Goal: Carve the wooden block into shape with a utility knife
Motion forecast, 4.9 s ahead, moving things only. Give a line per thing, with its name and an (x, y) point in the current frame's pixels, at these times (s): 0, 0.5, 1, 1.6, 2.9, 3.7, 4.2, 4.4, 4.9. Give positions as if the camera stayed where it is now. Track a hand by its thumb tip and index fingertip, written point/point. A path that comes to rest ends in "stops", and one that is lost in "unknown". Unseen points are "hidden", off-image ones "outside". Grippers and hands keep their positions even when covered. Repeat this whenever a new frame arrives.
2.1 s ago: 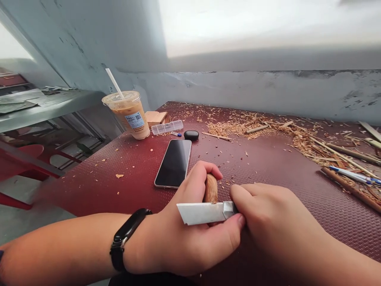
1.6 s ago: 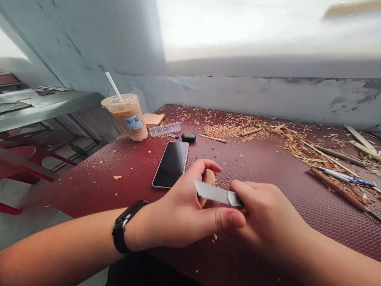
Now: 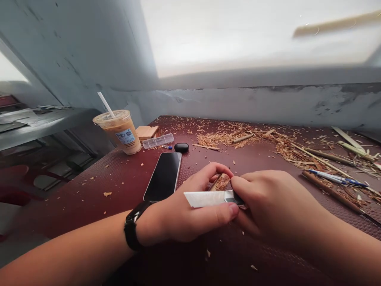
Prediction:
wooden block: (220, 186) (214, 189) (216, 187) (208, 183) (224, 186) (219, 187) (217, 186) (217, 188) (210, 190)
utility knife: (227, 197) (226, 201) (224, 198) (221, 194) (228, 195) (226, 196) (227, 195) (228, 197) (225, 188)
left hand: (243, 212)/(238, 182) (240, 209)/(232, 183) (245, 207)/(234, 185) (235, 191)/(223, 176) (244, 213)/(243, 186) (243, 202)/(237, 185) (243, 205)/(235, 184) (244, 205)/(235, 185) (240, 192)/(227, 177)
right hand: (232, 202)/(244, 206) (236, 197)/(244, 207) (242, 197)/(241, 206) (248, 198)/(242, 209) (246, 186)/(249, 196) (243, 189)/(247, 199) (245, 193)/(250, 203) (245, 192)/(249, 204) (243, 196)/(246, 206)

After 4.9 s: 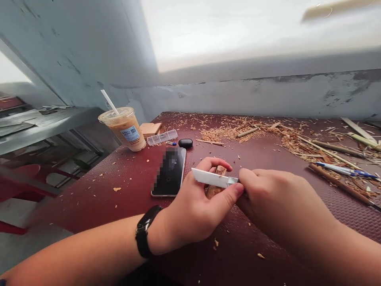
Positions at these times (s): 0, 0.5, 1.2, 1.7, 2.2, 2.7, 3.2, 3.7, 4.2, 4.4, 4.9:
wooden block: (216, 184) (219, 176) (216, 178) (217, 175) (219, 177) (215, 179) (212, 183) (218, 181) (215, 186) (213, 184) (217, 183)
utility knife: (230, 182) (228, 184) (227, 181) (225, 178) (229, 183) (228, 182) (226, 182) (227, 192) (229, 198) (230, 198) (229, 194)
left hand: (247, 186)/(233, 171) (251, 191)/(233, 172) (248, 187)/(233, 172) (240, 183)/(234, 170) (244, 191)/(233, 173) (244, 195)/(233, 174) (240, 190)/(227, 172) (247, 215)/(234, 180) (244, 209)/(230, 182) (248, 208)/(225, 182) (243, 202)/(228, 181)
right hand: (249, 189)/(252, 199) (244, 186)/(245, 192) (241, 186)/(243, 191) (237, 185)/(239, 190) (246, 183)/(246, 187) (246, 187)/(238, 191) (244, 187)/(240, 196) (240, 193)/(237, 195) (249, 195)/(250, 206) (255, 200)/(248, 210) (251, 189)/(246, 199)

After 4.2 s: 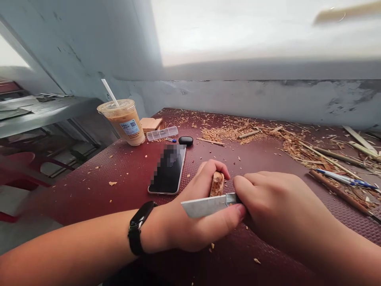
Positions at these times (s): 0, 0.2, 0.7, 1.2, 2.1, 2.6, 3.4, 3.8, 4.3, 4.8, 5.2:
wooden block: (217, 186) (215, 184) (219, 183) (215, 179) (213, 179) (218, 182) (212, 207) (209, 211) (214, 202) (220, 184) (219, 185)
utility knife: (229, 199) (230, 199) (229, 194) (230, 190) (224, 188) (225, 192) (253, 164) (246, 178) (225, 196) stops
left hand: (245, 212)/(232, 183) (251, 211)/(227, 183) (245, 204)/(230, 181) (249, 205)/(229, 181) (241, 194)/(227, 180) (246, 199)/(233, 183) (210, 213)/(236, 180) (207, 213)/(239, 189) (246, 215)/(238, 183) (246, 212)/(240, 183) (246, 206)/(237, 184)
right hand: (250, 197)/(251, 209) (256, 203)/(248, 213) (252, 192)/(246, 201) (254, 198)/(250, 210) (244, 194)/(243, 203) (239, 193)/(237, 199) (236, 170)/(249, 188) (235, 185)/(231, 196) (240, 200)/(240, 208) (245, 198)/(237, 203) (246, 197)/(242, 205)

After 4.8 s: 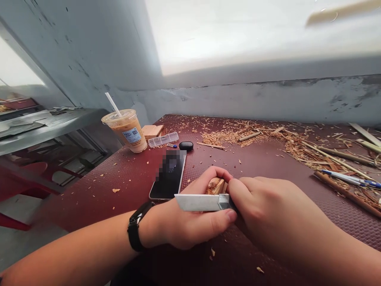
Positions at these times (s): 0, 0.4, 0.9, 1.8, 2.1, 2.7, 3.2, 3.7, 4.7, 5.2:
wooden block: (216, 189) (215, 190) (212, 205) (213, 216) (212, 215) (211, 201) (223, 190) (218, 188) (219, 186) (213, 191)
utility knife: (222, 202) (223, 201) (225, 187) (224, 190) (223, 189) (240, 183) (227, 200) (226, 199) (228, 195) (227, 186)
left hand: (242, 218)/(236, 188) (242, 211)/(233, 189) (241, 220)/(241, 187) (239, 205)/(236, 192) (242, 210)/(233, 206) (240, 235)/(238, 198) (245, 226)/(248, 200) (239, 205)/(241, 187) (241, 209)/(246, 178) (246, 200)/(242, 176)
right hand: (244, 203)/(236, 208) (246, 202)/(241, 210) (237, 197)/(226, 195) (253, 205)/(241, 208) (241, 191)/(238, 197) (225, 192)/(247, 201) (243, 200)/(237, 201) (249, 198)/(242, 205) (253, 199)/(245, 204) (256, 194)/(249, 204)

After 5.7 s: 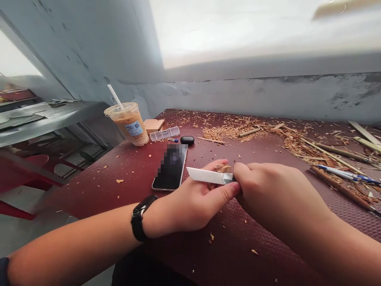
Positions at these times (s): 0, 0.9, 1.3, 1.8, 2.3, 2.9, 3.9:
wooden block: (221, 172) (230, 182) (234, 187) (244, 195) (242, 193) (238, 201) (226, 198)
utility knife: (227, 179) (237, 173) (244, 173) (247, 186) (252, 177) (242, 181) (234, 178)
left hand: (241, 187)/(238, 173) (263, 194)/(252, 200) (263, 194)/(247, 189) (276, 212)/(269, 220) (269, 203)/(254, 194) (267, 205)/(255, 208) (256, 201)/(250, 200)
right hand: (252, 184)/(246, 189) (245, 191)/(245, 175) (252, 195)/(258, 183) (253, 199)/(260, 192) (255, 195)/(265, 189) (250, 196)/(259, 189) (242, 191)/(248, 181)

